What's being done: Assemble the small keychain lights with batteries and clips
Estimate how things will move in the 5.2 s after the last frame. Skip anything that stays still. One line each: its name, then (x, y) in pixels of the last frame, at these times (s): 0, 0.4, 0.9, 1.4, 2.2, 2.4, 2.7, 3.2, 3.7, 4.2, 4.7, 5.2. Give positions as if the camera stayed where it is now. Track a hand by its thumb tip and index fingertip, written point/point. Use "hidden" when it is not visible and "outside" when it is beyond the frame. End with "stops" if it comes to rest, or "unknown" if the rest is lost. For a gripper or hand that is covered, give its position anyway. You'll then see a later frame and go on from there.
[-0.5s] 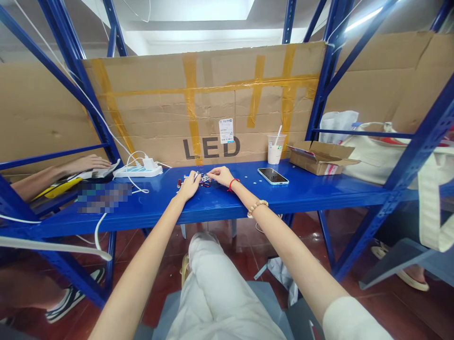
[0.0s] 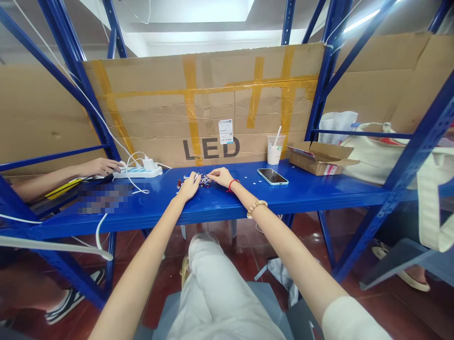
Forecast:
small keychain light with metal clip: (204, 178) (204, 178) (205, 177) (205, 176) (200, 179) (200, 180) (200, 179) (201, 178) (203, 171) (202, 173) (202, 176) (219, 167)
right hand: (207, 176)/(207, 178) (206, 175)/(206, 177) (205, 179)/(206, 176) (207, 173)/(207, 173) (201, 183)/(201, 182) (201, 186)/(204, 188) (201, 186)/(203, 189) (201, 183)/(205, 186) (205, 173)/(206, 175) (203, 176)/(205, 178) (200, 177)/(202, 179) (221, 164)/(220, 165)

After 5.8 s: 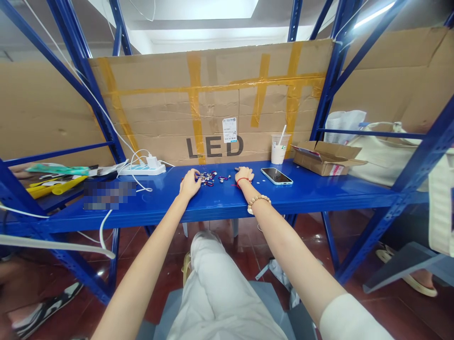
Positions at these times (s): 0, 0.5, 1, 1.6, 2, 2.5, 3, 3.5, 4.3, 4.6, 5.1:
right hand: (236, 170)/(239, 169) (224, 168)/(222, 166) (215, 176)/(212, 177) (212, 180)/(212, 180) (212, 179)/(213, 180) (212, 180)/(213, 179) (212, 180)/(213, 180) (212, 181)/(212, 180) (208, 171)/(208, 172) stops

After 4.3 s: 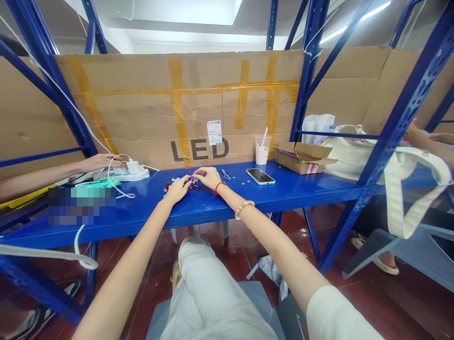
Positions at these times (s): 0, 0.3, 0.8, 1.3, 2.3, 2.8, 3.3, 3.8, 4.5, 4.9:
left hand: (191, 181)/(194, 179) (190, 181)/(193, 180) (190, 180)/(193, 179) (191, 182)/(192, 179) (191, 183)/(192, 181) (190, 183)/(191, 184) (192, 181)/(193, 181) (183, 174)/(185, 177) (186, 177)/(191, 176) (190, 177)/(195, 173)
right hand: (193, 175)/(193, 175) (193, 176)/(192, 176) (193, 176)/(192, 176) (193, 174)/(193, 174) (191, 179)/(191, 180) (194, 171)/(194, 171) (203, 174)/(205, 176) (193, 185)/(194, 178) (184, 194)/(183, 187) (188, 190)/(188, 189)

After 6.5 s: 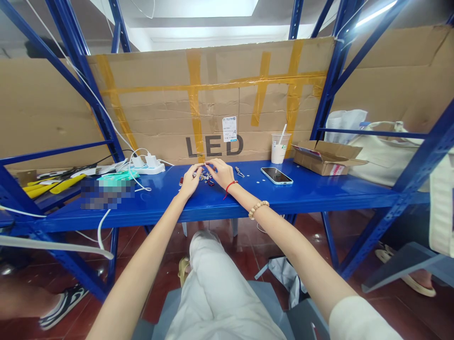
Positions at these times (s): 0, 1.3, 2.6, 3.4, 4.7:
small purple keychain light: (204, 165) (197, 177) (197, 179) (199, 179) (203, 174)
left hand: (202, 167)/(206, 165) (200, 178)/(201, 186) (194, 180)/(194, 179) (201, 183)/(201, 182) (202, 172)/(201, 177)
right hand: (207, 164)/(204, 164) (201, 176)/(198, 177) (202, 184)/(202, 180) (204, 185)/(204, 185) (207, 170)/(205, 170)

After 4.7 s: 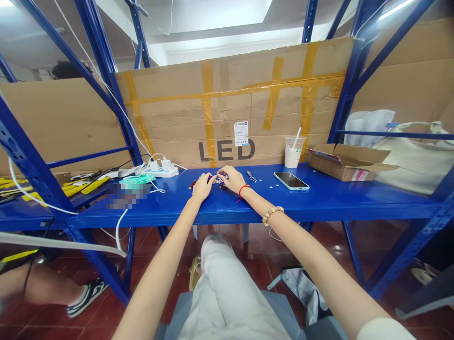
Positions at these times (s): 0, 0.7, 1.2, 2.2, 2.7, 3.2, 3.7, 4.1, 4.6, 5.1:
left hand: (215, 176)/(214, 180) (216, 177)/(216, 177) (216, 177)/(217, 180) (212, 176)/(215, 177) (216, 180)/(219, 177) (208, 173)/(209, 172) (212, 175)/(212, 175) (213, 176)/(213, 176) (215, 178)/(216, 180) (216, 179)/(217, 182)
right hand: (219, 174)/(217, 174) (219, 173)/(218, 174) (217, 174)/(215, 174) (217, 172)/(215, 171) (215, 176)/(212, 176) (229, 172)/(226, 170) (217, 185)/(217, 186) (222, 184)/(218, 184) (221, 184)/(220, 185) (224, 182)/(224, 181)

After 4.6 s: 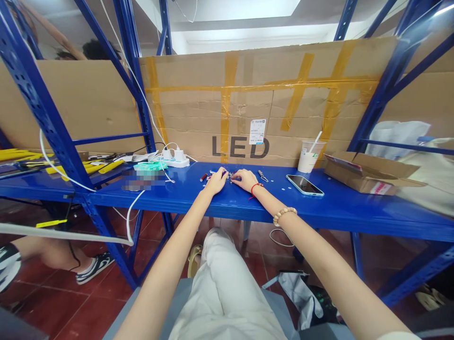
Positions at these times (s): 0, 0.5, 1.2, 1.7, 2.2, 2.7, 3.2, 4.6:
left hand: (228, 173)/(228, 174) (228, 173)/(228, 177) (230, 175)/(230, 173) (229, 178)/(230, 177) (231, 180)/(233, 180) stops

